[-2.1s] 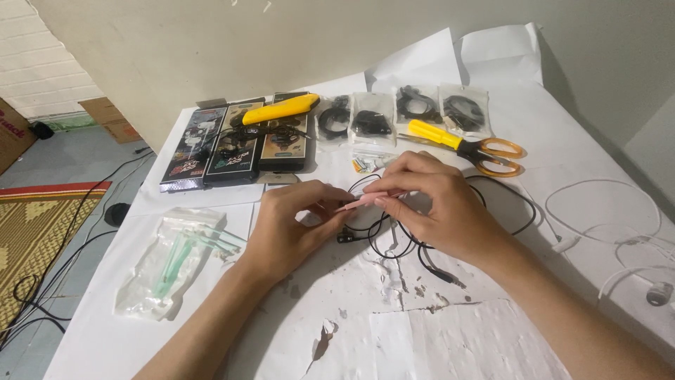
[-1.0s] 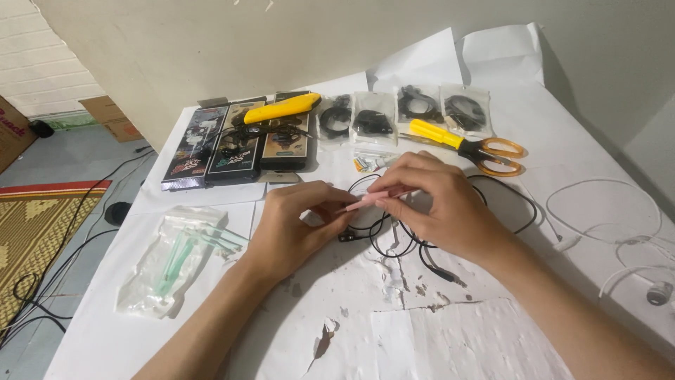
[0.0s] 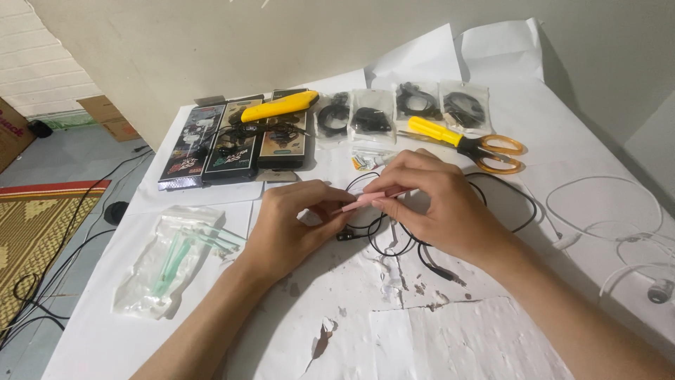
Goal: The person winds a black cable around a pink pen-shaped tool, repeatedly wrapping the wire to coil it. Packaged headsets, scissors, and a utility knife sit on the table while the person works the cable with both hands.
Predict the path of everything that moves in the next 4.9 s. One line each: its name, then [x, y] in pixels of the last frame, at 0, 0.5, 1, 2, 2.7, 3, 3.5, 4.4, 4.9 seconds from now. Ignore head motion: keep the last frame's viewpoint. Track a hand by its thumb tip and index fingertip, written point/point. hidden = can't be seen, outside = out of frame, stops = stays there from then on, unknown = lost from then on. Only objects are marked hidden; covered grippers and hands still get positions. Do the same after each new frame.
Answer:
pink pen-shaped tool: [368, 198] [369, 199] [371, 196] [374, 195] [371, 196] [370, 200] [373, 205] [526, 111] [405, 155]
black earphone cable: [395, 233] [396, 234] [396, 234] [397, 232] [390, 232] [389, 234] [387, 235] [388, 198] [376, 208]
left hand: [350, 218]/[356, 200] [353, 216]/[358, 200] [350, 217]/[355, 200] [352, 219]/[355, 198] [350, 212]/[354, 195] [347, 223]/[349, 203] [347, 222]/[351, 209] [226, 130]/[229, 109] [241, 138]/[253, 114]
right hand: [374, 201]/[366, 194] [375, 203]/[368, 197] [378, 196]/[371, 191] [379, 199]/[373, 192] [379, 203]/[374, 196] [378, 208]/[369, 200] [377, 214]/[370, 205] [556, 88]/[501, 138] [415, 159]/[404, 171]

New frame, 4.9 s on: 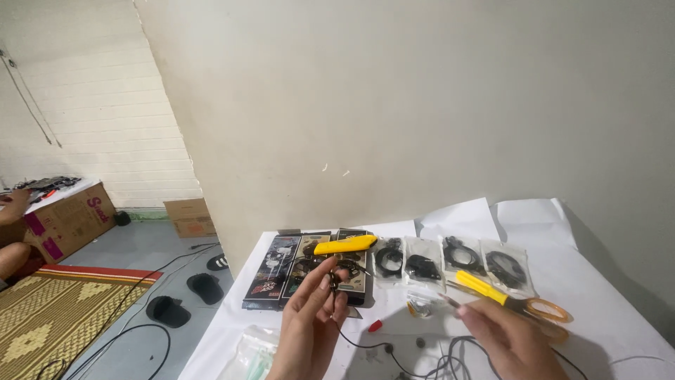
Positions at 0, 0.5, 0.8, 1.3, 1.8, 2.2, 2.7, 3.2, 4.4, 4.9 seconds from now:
pink pen-shaped tool: [458, 307] [432, 345] [435, 351] [437, 357] [440, 358] [439, 355] [436, 365] stops
black earphone cable: [438, 364] [419, 367] outside outside stops
left hand: [327, 283]/[335, 260] [397, 347]/[393, 324] [398, 351]/[408, 328] [406, 360]/[410, 331] [407, 361]/[410, 340] [408, 362]/[410, 343] [415, 373]/[411, 349] [412, 368]/[407, 346] [412, 373]/[412, 347] [415, 372]/[413, 349]
right hand: [469, 315]/[457, 321] [444, 367]/[437, 339] [431, 371]/[426, 350] [427, 373]/[433, 363] [432, 372]/[432, 362] [429, 366]/[430, 358] [428, 378]/[416, 356] [433, 373]/[410, 346] [432, 378]/[408, 351] [432, 376]/[414, 354]

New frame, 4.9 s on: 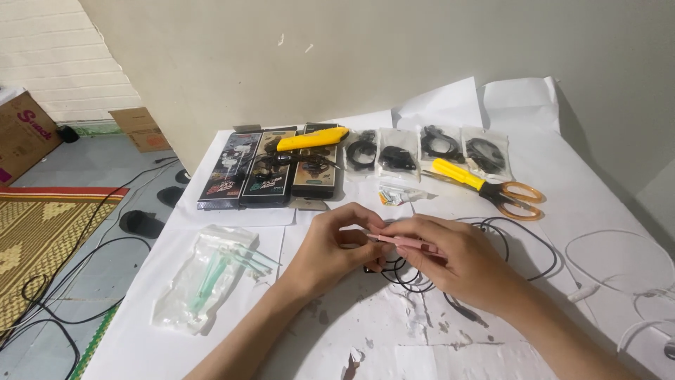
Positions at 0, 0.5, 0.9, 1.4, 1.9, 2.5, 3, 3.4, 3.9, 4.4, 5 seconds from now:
right hand: [403, 256]/[385, 236] [404, 256]/[395, 240] [404, 250]/[391, 236] [403, 249]/[393, 234] [401, 249]/[393, 238] [405, 249]/[397, 239] [404, 249]/[394, 240] [403, 252]/[393, 243] [401, 252]/[392, 242] [403, 248]/[398, 234] [402, 244]/[405, 237]

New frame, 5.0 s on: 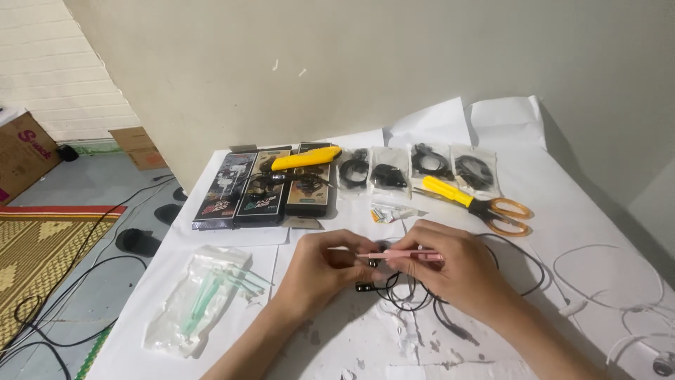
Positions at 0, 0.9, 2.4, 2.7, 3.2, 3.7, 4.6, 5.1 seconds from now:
pink pen-shaped tool: [401, 254] [404, 247] [405, 249] [415, 239] [410, 240] [403, 241] [405, 249] [400, 253]
left hand: [377, 275]/[376, 255] [374, 273]/[380, 243] [371, 267]/[377, 246] [341, 241]/[334, 227] [335, 239]/[321, 247] [375, 299]/[369, 274] [361, 296]/[365, 275] [360, 288]/[363, 268]
right hand: [393, 265]/[397, 258] [398, 255]/[392, 250] [402, 258]/[395, 245] [413, 253]/[406, 242] [407, 248]/[401, 240] [398, 252]/[393, 241] [403, 263]/[395, 253] [396, 259]/[393, 252]

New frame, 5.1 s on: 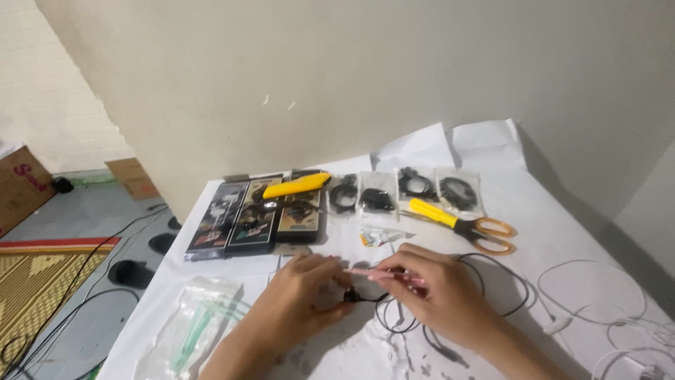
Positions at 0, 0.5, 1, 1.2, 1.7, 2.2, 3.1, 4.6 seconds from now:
left hand: [348, 312]/[349, 292] [347, 299]/[357, 277] [357, 300]/[358, 279] [354, 299]/[356, 283] [355, 302]/[359, 278] [360, 304]/[353, 284] [356, 310]/[360, 291] [355, 314]/[356, 293]
right hand: [381, 281]/[378, 274] [379, 284]/[377, 276] [385, 291]/[376, 279] [386, 292]/[376, 282] [386, 296]/[379, 283] [384, 303]/[375, 294] [383, 304]/[374, 292] [382, 297]/[380, 297]

